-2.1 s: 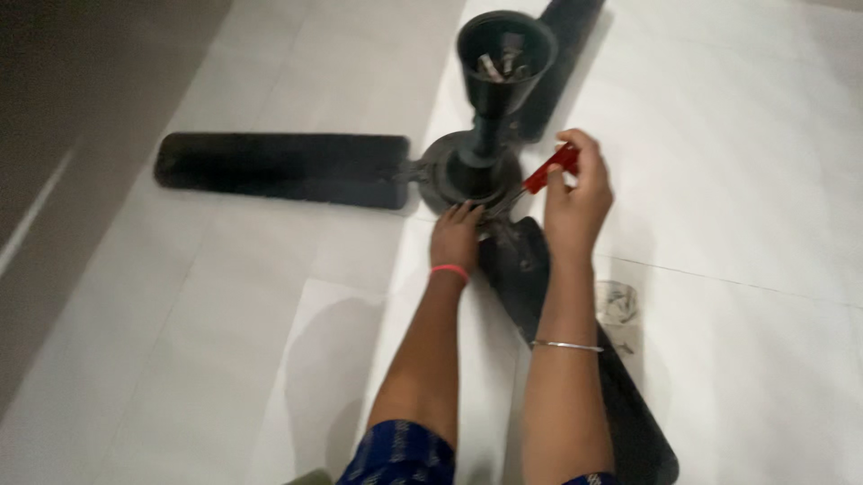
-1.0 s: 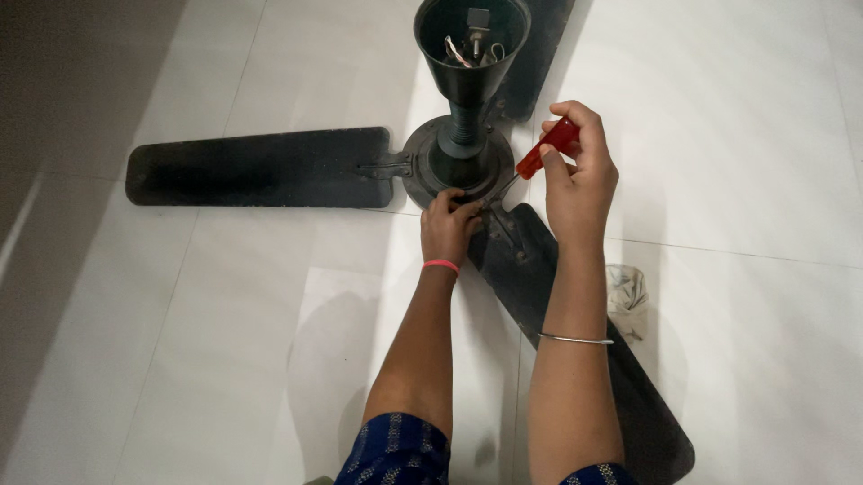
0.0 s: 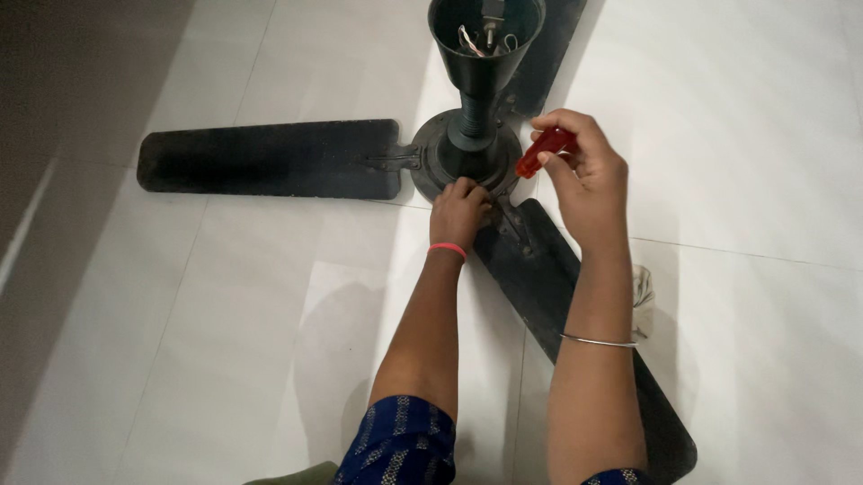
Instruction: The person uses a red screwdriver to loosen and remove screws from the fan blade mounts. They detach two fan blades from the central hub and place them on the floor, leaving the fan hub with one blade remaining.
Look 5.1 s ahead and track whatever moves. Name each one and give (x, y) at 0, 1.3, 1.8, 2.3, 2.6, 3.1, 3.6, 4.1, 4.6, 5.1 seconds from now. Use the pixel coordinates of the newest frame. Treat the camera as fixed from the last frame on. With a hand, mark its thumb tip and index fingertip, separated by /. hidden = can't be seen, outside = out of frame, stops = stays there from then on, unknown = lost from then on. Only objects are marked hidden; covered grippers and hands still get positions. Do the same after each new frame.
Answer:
red screwdriver: (527, 167) (647, 198) (632, 218) (615, 223) stops
small metal screw: hidden hidden hidden (507, 191) (503, 193) (503, 190) (501, 187) (502, 191) (500, 193) (493, 180)
small metal screw: hidden hidden hidden hidden (485, 196) (485, 205) (480, 210) (481, 212) (477, 212) (478, 200)
left hand: (488, 206)/(484, 197) (507, 187)/(507, 181) (506, 190)/(509, 182) (489, 180)/(485, 178) (483, 194)/(485, 189) (483, 205)/(478, 204) (479, 208)/(473, 209) (482, 211)/(478, 205) (478, 210)/(475, 207) (475, 199)/(480, 196)
right hand: (540, 153)/(539, 120) (613, 193)/(586, 180) (587, 224)/(562, 210) (541, 199)/(539, 187) (505, 194)/(508, 186) (506, 194)/(508, 186) (506, 186)/(504, 181) (507, 190)/(505, 185) (511, 189)/(504, 189) (507, 183)/(501, 179)

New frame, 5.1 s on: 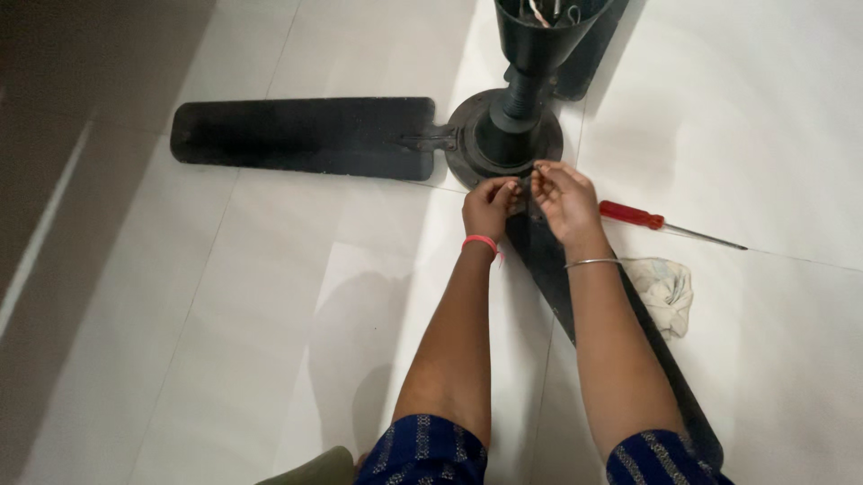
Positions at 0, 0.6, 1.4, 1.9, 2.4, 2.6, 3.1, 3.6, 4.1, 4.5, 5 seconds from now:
black fan blade: (566, 291) (566, 291) (566, 291) (566, 291) (566, 291) (566, 291) (566, 291) (566, 291) (605, 294) (601, 299) (766, 242)
small metal screw: (534, 166) (532, 184) (635, 167) stops
small metal screw: (515, 186) (522, 187) (574, 172) (577, 163) (557, 154) (546, 158) (647, 177) (645, 160) (640, 164) stops
left hand: (512, 184)/(517, 182) (524, 180)/(530, 182) (576, 169)/(567, 172) (574, 161)/(577, 159) (555, 149)/(555, 162) (551, 151)/(549, 171) (511, 178)/(491, 176) (511, 181)/(488, 192) (522, 192)/(519, 202) (515, 188)/(517, 196) (551, 167)/(554, 174)
right hand: (547, 170)/(541, 165) (545, 185)/(539, 178) (639, 170)/(636, 165) (654, 156)/(659, 144) (562, 161)/(561, 151) (557, 171)/(551, 156) (648, 182)/(647, 178) (649, 165)/(651, 159) (654, 150)/(661, 144) (576, 198)/(577, 182) (694, 165)/(708, 121)

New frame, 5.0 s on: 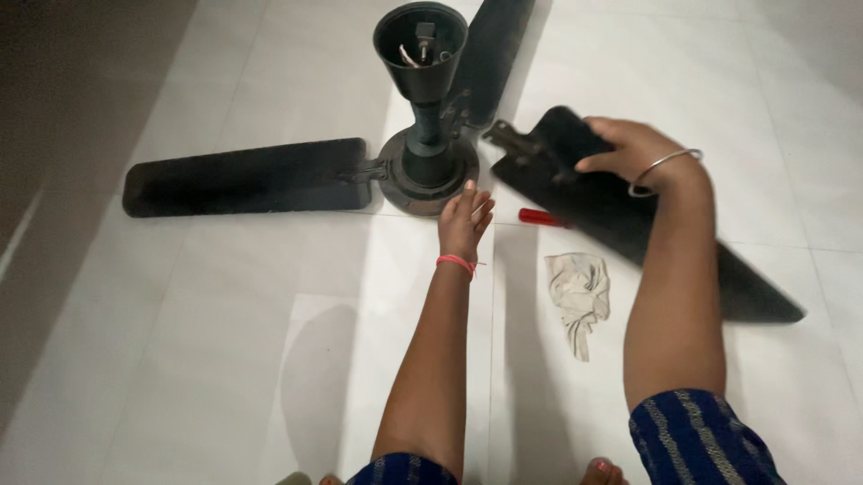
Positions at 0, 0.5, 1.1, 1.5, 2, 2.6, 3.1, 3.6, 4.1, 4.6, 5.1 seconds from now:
red screwdriver: (550, 220) (550, 220) (550, 220) (550, 220) (550, 220) (550, 220) (550, 220) (575, 227) (527, 163) (480, 164) (463, 162)
black fan blade: (634, 222) (706, 209) (707, 226) (702, 215) stops
left hand: (469, 184)/(476, 191) (463, 197)/(465, 208) (446, 201)/(451, 211) (438, 206)/(442, 206) (415, 206)/(425, 211) (431, 221)/(438, 235) (429, 244)/(427, 240) (427, 245)/(423, 244) (441, 249)/(400, 241) (465, 293)/(409, 262) (479, 294)/(413, 258)
right hand: (580, 169)/(586, 133) (647, 169)/(632, 154) (630, 203)/(617, 183) (625, 201)/(611, 173) (518, 190)/(505, 170) (473, 249)/(483, 192) (442, 267)/(454, 213) (558, 226)/(560, 221) (527, 158)/(539, 142) (483, 143)/(516, 124) (476, 142)/(508, 130)

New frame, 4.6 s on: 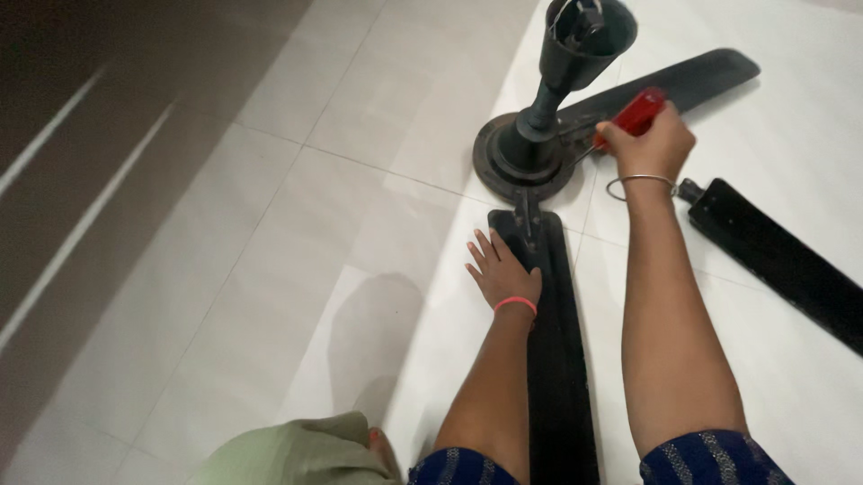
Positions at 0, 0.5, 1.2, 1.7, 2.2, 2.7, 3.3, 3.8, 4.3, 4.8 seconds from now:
red screwdriver: (605, 137) (589, 136) (586, 142) (582, 144) (583, 145) (585, 147) (578, 146) (562, 135) (576, 137) (557, 130)
left hand: (536, 270)/(487, 229) (550, 274)/(492, 226) (550, 267)/(489, 222) (552, 266)/(491, 221) (554, 267)/(491, 219) (555, 268)/(491, 220) (554, 269)/(491, 219) (553, 266)/(489, 218) stops
right hand: (597, 124)/(635, 111) (588, 123)/(624, 116) (590, 129)/(624, 121) (588, 130)/(620, 123) (588, 133)/(620, 126) (594, 134)/(626, 131) (582, 140)/(610, 130) (569, 137)/(600, 84) (596, 113)/(605, 99) (585, 115)/(590, 82)

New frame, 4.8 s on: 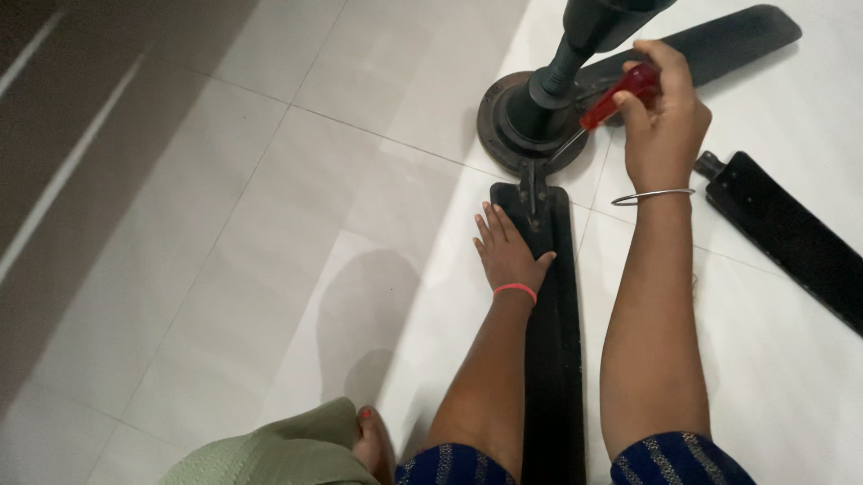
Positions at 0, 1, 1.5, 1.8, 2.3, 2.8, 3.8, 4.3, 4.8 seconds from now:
left hand: (554, 256)/(493, 207) (551, 257)/(494, 208) (529, 235)/(481, 210) (498, 227)/(501, 236) (501, 230)/(504, 239) stops
right hand: (622, 97)/(635, 57) (642, 96)/(648, 61) (626, 96)/(645, 69) (625, 94)/(631, 72) (653, 99)/(632, 79) (639, 95)/(635, 57) (615, 98)/(639, 72) (608, 108)/(641, 92) (617, 104)/(654, 94)

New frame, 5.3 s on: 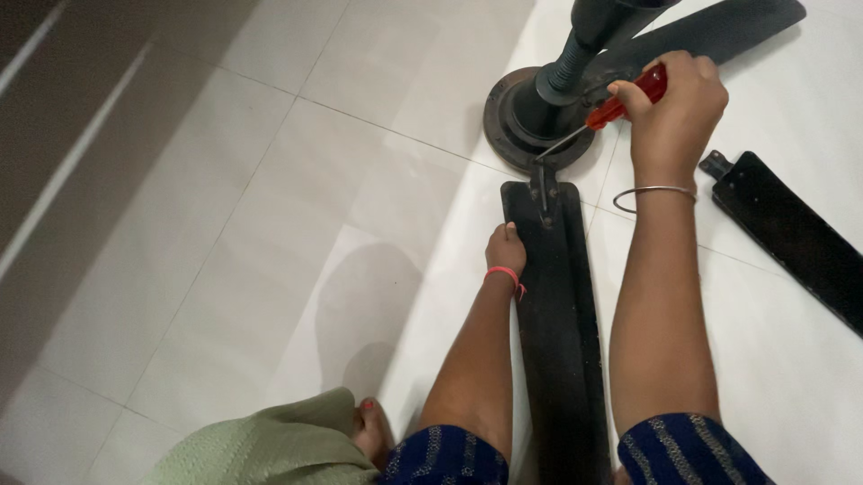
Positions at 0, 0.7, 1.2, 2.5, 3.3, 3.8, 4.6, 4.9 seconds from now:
red screwdriver: (597, 120) (597, 126) (581, 114) (587, 114) (589, 116) (580, 118) stops
right hand: (614, 90)/(648, 81) (618, 95)/(652, 96) (587, 82)/(618, 64) (625, 85)/(618, 56) (633, 80)/(627, 46) (629, 67)/(615, 47) (604, 85)/(632, 73) (608, 74)/(623, 65)

